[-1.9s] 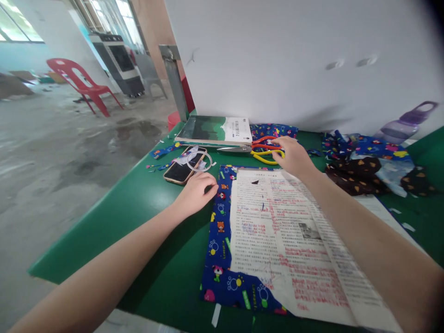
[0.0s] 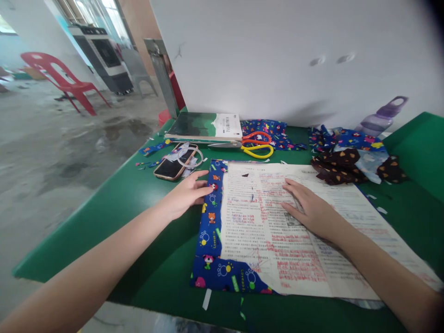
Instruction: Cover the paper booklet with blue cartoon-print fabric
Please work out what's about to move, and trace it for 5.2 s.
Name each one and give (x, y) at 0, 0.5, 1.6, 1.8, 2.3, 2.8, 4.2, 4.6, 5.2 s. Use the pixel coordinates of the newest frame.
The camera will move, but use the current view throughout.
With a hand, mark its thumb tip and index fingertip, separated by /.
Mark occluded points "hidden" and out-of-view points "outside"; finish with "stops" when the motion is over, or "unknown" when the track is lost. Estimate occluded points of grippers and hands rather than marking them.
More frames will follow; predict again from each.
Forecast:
open paper booklet: (309, 229) (309, 229) (309, 229) (309, 229) (309, 229) (309, 229) (295, 231) (286, 233) (275, 227)
blue cartoon-print fabric cover: (210, 230) (210, 230) (210, 230) (210, 230) (210, 230) (210, 230) (195, 232) (187, 234) (179, 230)
left hand: (214, 188)/(210, 172) (215, 189)/(212, 171) (217, 193)/(223, 186) (218, 193)/(222, 183) (219, 194)/(223, 183) (220, 196)/(223, 187) (212, 181)/(214, 174) (210, 183)/(211, 176) (205, 184)/(206, 171)
right hand: (284, 205)/(281, 187) (284, 204)/(282, 187) (283, 205)/(281, 187) (283, 205)/(281, 187) (283, 205)/(281, 187) (284, 205)/(283, 185) (294, 230)/(283, 193) (286, 231)/(276, 195) (313, 231)/(301, 194)

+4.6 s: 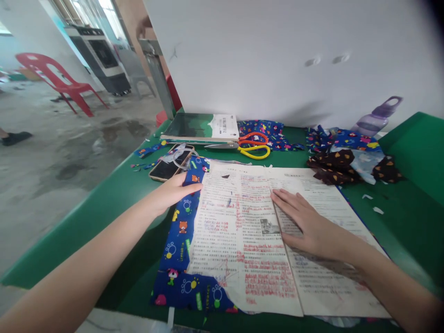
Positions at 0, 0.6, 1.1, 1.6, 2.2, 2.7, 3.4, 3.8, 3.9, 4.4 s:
scissors with red and yellow handles: (239, 145) (239, 145) (239, 145) (239, 145) (239, 145) (239, 145) (248, 133) (232, 138) (228, 142) (226, 149)
open paper booklet: (282, 234) (271, 228) (265, 227) (258, 228) stops
blue cartoon-print fabric cover: (180, 238) (173, 233) (165, 231) (159, 234) (160, 239) (155, 241) stops
left hand: (205, 185)/(206, 178) (200, 186)/(201, 173) (188, 169)/(186, 165) (190, 167)/(187, 167) (192, 168)/(191, 168) (187, 165)/(188, 165) (182, 160)/(184, 159) (181, 158)/(182, 158) (182, 158)/(182, 159) (183, 161)/(184, 163)
right hand: (281, 232)/(272, 196) (309, 233)/(296, 195) (303, 232)/(290, 195) (298, 237)/(286, 197) (289, 199)/(282, 189) (259, 148)/(253, 140) (258, 143)/(257, 131) (241, 148)/(244, 133) (237, 150)/(239, 135) (236, 146)/(232, 136)

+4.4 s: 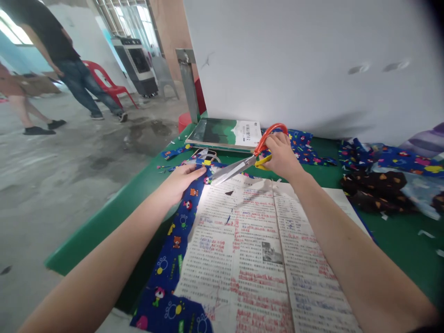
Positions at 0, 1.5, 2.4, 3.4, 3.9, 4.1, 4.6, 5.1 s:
scissors with red and yellow handles: (253, 160) (247, 164) (247, 165) (247, 167) (248, 166) (250, 162) (247, 166) (244, 167)
left hand: (208, 170)/(208, 171) (213, 175)/(208, 177) (213, 176)/(209, 179) (215, 177)/(213, 178) (214, 176)/(211, 176) (212, 174)/(211, 174) (203, 171)/(202, 172) (207, 173)/(207, 172)
right hand: (263, 156)/(259, 147) (258, 155)/(256, 155) (256, 158)/(254, 156) (257, 159)/(256, 159) (260, 159)/(257, 158) (259, 157)/(260, 155) (255, 165)/(255, 156) (252, 160)/(251, 154)

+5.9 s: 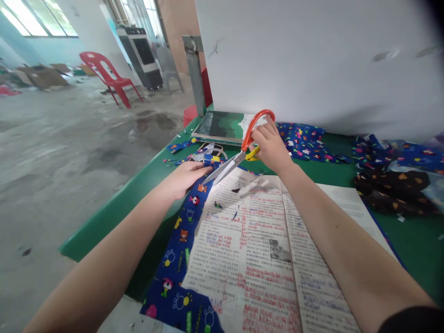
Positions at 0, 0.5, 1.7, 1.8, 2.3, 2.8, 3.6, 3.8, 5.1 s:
scissors with red and yellow handles: (241, 156) (241, 160) (238, 163) (239, 163) (239, 163) (239, 164) (240, 165) stops
right hand: (253, 142)/(248, 143) (251, 146)/(246, 145) (248, 147)/(243, 148) (247, 147)/(244, 148) (244, 150)/(244, 149) (246, 149)/(245, 150) (246, 150)/(246, 150) (245, 155)/(245, 151) (246, 156)/(244, 150)

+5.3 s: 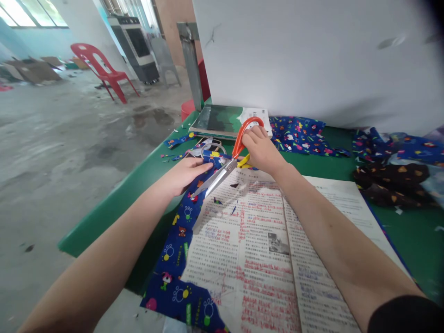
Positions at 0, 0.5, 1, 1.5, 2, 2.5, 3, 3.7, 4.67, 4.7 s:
scissors with red and yellow handles: (232, 164) (232, 164) (231, 168) (230, 168) (232, 169) (233, 169) (234, 169) (234, 165) (226, 173) (226, 173)
right hand: (240, 153)/(239, 144) (238, 150)/(238, 147) (238, 150)/(236, 150) (237, 149)/(235, 152) (237, 149)/(235, 154) (238, 148)/(237, 153) (241, 151)/(239, 148) (239, 152)/(240, 142) (235, 148)/(228, 148) (235, 148)/(228, 148)

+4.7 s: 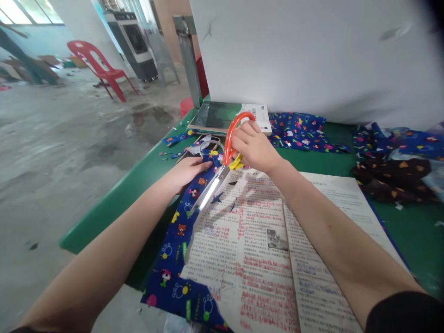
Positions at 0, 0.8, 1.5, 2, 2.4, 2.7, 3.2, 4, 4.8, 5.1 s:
scissors with red and yellow handles: (225, 170) (223, 173) (224, 173) (229, 171) (229, 170) (228, 171) (222, 175) (219, 178) (216, 181) (216, 181)
right hand: (233, 145)/(226, 145) (230, 148)/(226, 152) (230, 148)/(226, 153) (233, 148)/(232, 150) (234, 152)/(234, 148) (232, 153)/(233, 147) (230, 150)/(224, 150) (226, 151)/(220, 154) (223, 153)/(218, 156) (222, 153)/(217, 156)

